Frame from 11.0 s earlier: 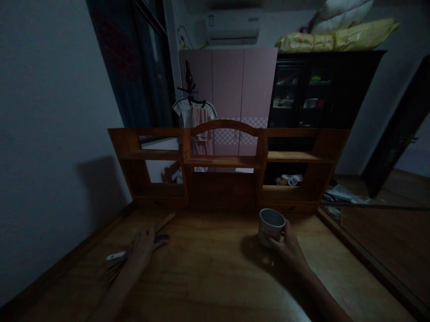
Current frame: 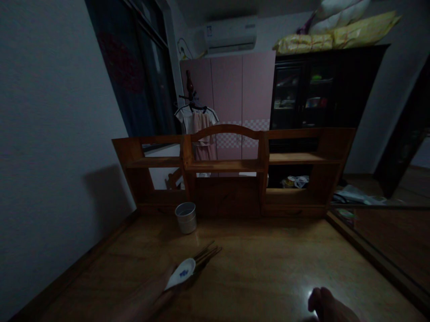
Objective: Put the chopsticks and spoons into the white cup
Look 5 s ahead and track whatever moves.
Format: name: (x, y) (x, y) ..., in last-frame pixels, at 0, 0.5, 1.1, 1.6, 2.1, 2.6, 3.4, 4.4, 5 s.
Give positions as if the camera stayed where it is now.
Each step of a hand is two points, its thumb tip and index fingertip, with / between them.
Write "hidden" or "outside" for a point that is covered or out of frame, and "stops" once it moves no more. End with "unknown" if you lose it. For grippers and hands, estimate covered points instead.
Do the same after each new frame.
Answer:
white cup: (186, 217) (186, 217) (186, 217) (186, 217) (186, 217) (186, 217) (187, 216) (273, 243) (272, 241)
white ceramic spoon: hidden (234, 264) (246, 267) (243, 263) (242, 265) (243, 265) (240, 269) stops
bunch of wooden chopsticks: hidden (227, 249) (231, 253) (230, 255) (228, 268) (226, 264) (226, 276) stops

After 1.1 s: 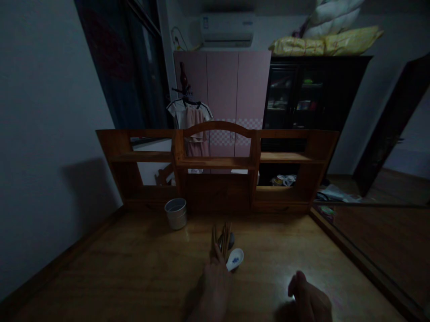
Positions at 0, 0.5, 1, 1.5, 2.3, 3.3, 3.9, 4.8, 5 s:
white cup: (176, 213) (176, 213) (176, 213) (176, 213) (177, 211) (260, 236) stops
bunch of wooden chopsticks: (220, 247) (220, 249) (217, 262) (215, 258) (215, 269) (215, 269) (215, 269) (217, 261) (217, 261)
left hand: (222, 269)/(221, 247) (226, 265)/(219, 243) (218, 286)/(208, 259) (212, 307)/(214, 273) (189, 211)/(165, 200) (187, 272)/(195, 272) (203, 295)/(213, 289) (214, 292)/(216, 283) (212, 289)/(216, 282)
right hand: (298, 285)/(292, 299) (300, 283)/(293, 301) (292, 280)/(287, 290) (229, 282)/(219, 267) (243, 274)/(236, 268) (258, 248)/(258, 234) (240, 283)/(227, 265) (243, 291)/(230, 281) (243, 293)/(231, 281)

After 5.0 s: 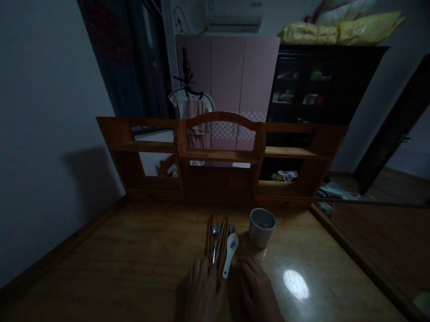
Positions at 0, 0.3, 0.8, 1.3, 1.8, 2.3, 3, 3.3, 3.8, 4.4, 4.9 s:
bunch of wooden chopsticks: (218, 250) (218, 249) (218, 251) (217, 250) (216, 254) (214, 251) (250, 257) (264, 256) (268, 261) (265, 266) (259, 265)
left hand: (213, 275)/(217, 269) (216, 274)/(217, 271) (205, 275)/(211, 268) (205, 278)/(213, 273) (205, 283)/(217, 274) (205, 261)/(208, 266) (244, 276)/(249, 280) (258, 280)/(263, 279) (260, 290)/(265, 289) (260, 293)/(266, 293) (258, 291)/(264, 294)
right hand: (244, 281)/(232, 269) (245, 278)/(235, 270) (236, 284)/(225, 259) (233, 289)/(220, 264) (235, 271)/(229, 275) (225, 259)/(218, 261) (253, 276)/(253, 281) (263, 283)/(259, 286) (270, 263)/(269, 261) (270, 260)/(272, 264) (258, 259)/(262, 264)

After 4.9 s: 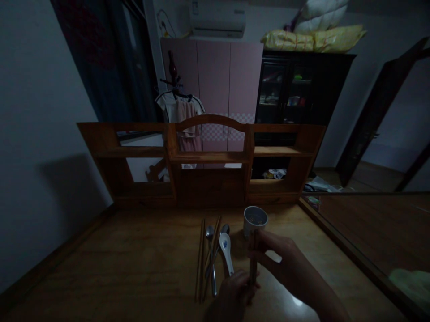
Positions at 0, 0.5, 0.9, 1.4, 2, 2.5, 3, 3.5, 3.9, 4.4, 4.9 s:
bunch of wooden chopsticks: (253, 259) (256, 259) (259, 259) (260, 259) (260, 261) (260, 260) (260, 259) (259, 255) (262, 258) stops
wooden chopstick: (199, 259) (199, 259) (200, 248) (199, 248) (197, 245) (197, 255) (197, 268) (197, 268) (195, 251) stops
left hand: (254, 286)/(260, 287) (244, 275)/(248, 270) (205, 261)/(207, 259) (208, 266)/(204, 270) (202, 260)/(201, 262) (196, 262)/(197, 257) (199, 257)/(201, 257) (249, 279)/(255, 273) (194, 261)/(196, 252) (212, 265)/(210, 257) (207, 263)/(209, 266)
right hand: (252, 253)/(255, 257) (256, 244)/(259, 247) (263, 236)/(262, 238) (262, 239)/(264, 242) (259, 245)/(264, 247) (259, 245)/(265, 249) (259, 243)/(263, 247) (260, 245)/(261, 248) (264, 243)/(264, 245) stops

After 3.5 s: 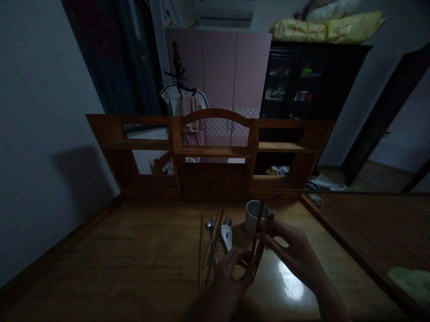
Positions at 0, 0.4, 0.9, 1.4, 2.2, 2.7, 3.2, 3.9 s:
wooden chopstick: (200, 250) (198, 240) (185, 252) stops
wooden chopstick: (210, 238) (210, 238) (213, 236) (212, 235) (203, 244) (195, 251) stops
left hand: (249, 266)/(255, 261) (198, 249)/(199, 241) (214, 254)/(212, 246) (209, 252)/(211, 255) (204, 247)/(207, 246) (208, 230)/(210, 231) (256, 268)/(259, 269) (255, 277)/(260, 274)
right hand: (262, 236)/(262, 238) (265, 233)/(265, 236) (266, 234)/(266, 236) (267, 234)/(265, 235) (267, 235)/(268, 238) (268, 235)/(266, 237) (272, 236)/(271, 237) (269, 239)/(269, 233)

